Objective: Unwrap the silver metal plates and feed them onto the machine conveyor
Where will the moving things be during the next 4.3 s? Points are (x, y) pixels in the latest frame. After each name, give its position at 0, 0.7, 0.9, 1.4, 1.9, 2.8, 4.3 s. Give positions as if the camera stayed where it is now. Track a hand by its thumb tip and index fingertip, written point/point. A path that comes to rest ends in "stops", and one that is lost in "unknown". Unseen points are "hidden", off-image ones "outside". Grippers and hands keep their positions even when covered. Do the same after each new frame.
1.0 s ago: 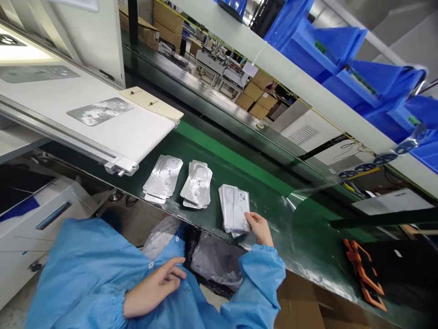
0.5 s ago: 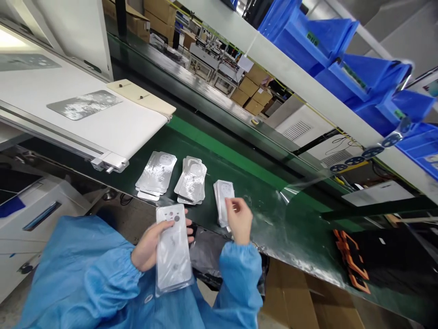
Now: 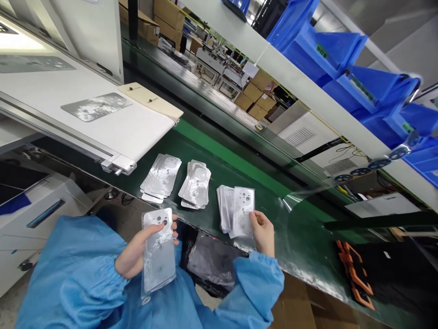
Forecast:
silver plate in clear plastic sleeve: (158, 249) (132, 296) (122, 290) (97, 282) (107, 275) (119, 284) hidden
bare silver metal plate: hidden hidden hidden (144, 122) (119, 120) (105, 114) (105, 114)
left hand: (166, 223)/(174, 215) (147, 284)/(160, 288) (135, 289)/(145, 292) (106, 283)/(124, 276) (113, 277)/(131, 267) (129, 271)/(139, 264) (227, 220)/(223, 222)
right hand: (248, 210)/(247, 213) (148, 247)/(151, 246) (129, 230)/(136, 235) (150, 99)/(151, 103) (110, 130)/(115, 125) (170, 149)/(168, 150) (249, 213)/(248, 216)

